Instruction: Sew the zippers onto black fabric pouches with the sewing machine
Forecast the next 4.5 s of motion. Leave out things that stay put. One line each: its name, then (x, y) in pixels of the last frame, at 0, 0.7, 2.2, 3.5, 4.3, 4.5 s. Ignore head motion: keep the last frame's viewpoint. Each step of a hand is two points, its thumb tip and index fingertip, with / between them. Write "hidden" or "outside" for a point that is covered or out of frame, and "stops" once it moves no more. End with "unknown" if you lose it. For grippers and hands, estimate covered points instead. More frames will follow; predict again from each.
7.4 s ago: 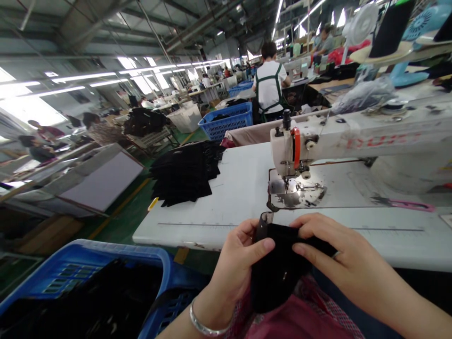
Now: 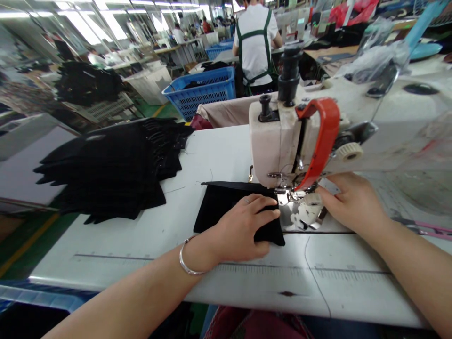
black zippered fabric pouch: (233, 205) (232, 204) (237, 198) (235, 176) (252, 261) (253, 260)
left hand: (265, 241)/(283, 216) (270, 231)/(282, 213) (277, 225)/(284, 226) (265, 196)/(274, 196) (275, 215)/(281, 205) (279, 224)/(281, 205)
right hand: (315, 189)/(309, 187) (292, 251)/(278, 245) (297, 231)/(283, 226) (289, 216)/(278, 207) (295, 224)/(279, 214) (296, 225)/(281, 216)

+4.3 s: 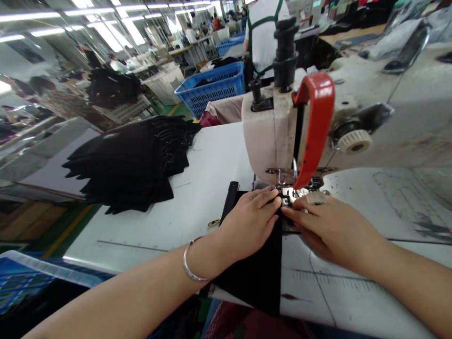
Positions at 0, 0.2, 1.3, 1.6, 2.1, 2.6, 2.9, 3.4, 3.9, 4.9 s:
black zippered fabric pouch: (253, 259) (254, 258) (251, 240) (259, 240) (262, 240) (263, 241) (263, 242) (262, 240) (262, 238) (258, 228)
left hand: (278, 214)/(285, 203) (283, 224)/(285, 203) (232, 228)/(242, 224) (264, 290)/(277, 290) (277, 308)/(294, 300) (286, 315)/(301, 306) (280, 308)/(296, 307) (281, 319)/(300, 310) (284, 314)/(291, 312) (289, 271)/(295, 239)
right hand: (300, 224)/(284, 213) (302, 225)/(285, 215) (263, 236)/(268, 220) (299, 319)/(289, 317) (303, 323)/(299, 328) (316, 335)/(301, 324) (306, 327)/(297, 318) outside/(303, 327) (312, 323)/(301, 311) (312, 324)/(288, 310)

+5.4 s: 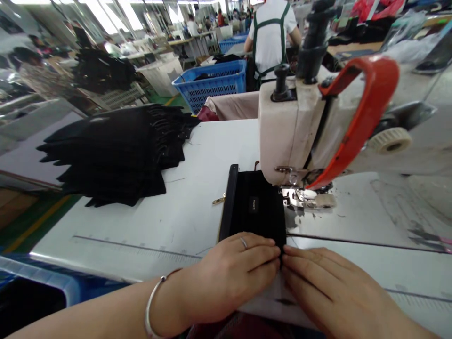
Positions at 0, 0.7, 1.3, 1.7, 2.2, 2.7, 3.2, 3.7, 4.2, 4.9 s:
black zippered fabric pouch: (255, 212) (253, 183) (250, 165) (250, 165) (232, 177) (243, 228) (244, 226) (241, 222) (242, 220) (240, 211)
left hand: (272, 279)/(284, 269) (271, 225)/(279, 226) (270, 192)/(276, 198) (272, 193)/(277, 197) (268, 198)/(275, 199) (277, 216)/(285, 210) (276, 218)/(285, 207) (275, 248)/(277, 237) (278, 255)/(283, 231) (277, 248)/(286, 221)
right hand: (304, 288)/(280, 276) (288, 236)/(278, 224) (288, 228)/(279, 212) (287, 227)/(279, 213) (293, 228)/(282, 221) (303, 230)/(282, 221) (304, 228)/(283, 220) (300, 230)/(284, 226) (299, 233)/(284, 224) (305, 230)/(284, 217)

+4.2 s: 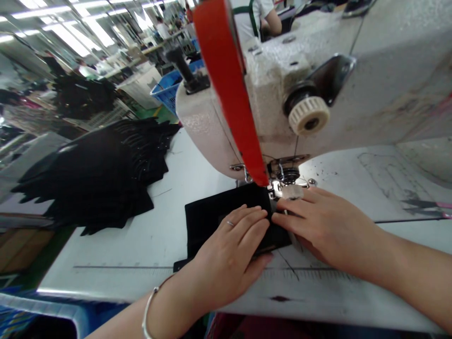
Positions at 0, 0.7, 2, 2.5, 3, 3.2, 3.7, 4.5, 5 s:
black zippered fabric pouch: (227, 224) (226, 215) (224, 187) (224, 190) (224, 190) (224, 190) (224, 181) (223, 178) (223, 176)
left hand: (269, 253)/(271, 227) (267, 246)/(273, 216) (263, 210)/(266, 206) (264, 211)/(268, 208) (264, 213)/(270, 213) (264, 213)/(270, 212) (264, 202)/(269, 203) (262, 195)/(268, 198) (261, 194)/(268, 196)
right hand: (288, 226)/(272, 220) (294, 221)/(271, 213) (285, 216)/(283, 218) (283, 209)/(276, 209) (280, 211)/(275, 212) (280, 211)/(276, 212) (284, 200)/(276, 204) (287, 197)/(276, 199) (282, 196)/(274, 195)

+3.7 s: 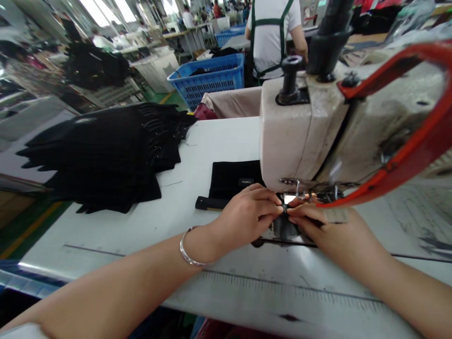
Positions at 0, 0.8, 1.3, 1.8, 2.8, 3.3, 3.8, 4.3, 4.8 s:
black zippered fabric pouch: (242, 184) (240, 180) (240, 179) (239, 178) outside outside hidden hidden hidden
black zippered fabric pouch: (88, 133) (88, 133) (88, 133) (88, 133) (88, 133) (88, 133) (88, 133) (122, 137) (24, 55)
left hand: (281, 212)/(285, 215) (278, 205)/(284, 209) (278, 204)/(284, 207) (278, 205)/(283, 207) outside/(111, 321) outside (33, 272)/(46, 270) (109, 148)/(122, 135) outside
right hand: (300, 214)/(290, 216) (302, 211)/(289, 211) (296, 209)/(288, 207) (293, 208)/(288, 207) outside outside (332, 235)/(323, 222) (313, 240)/(309, 234) (310, 243)/(304, 233)

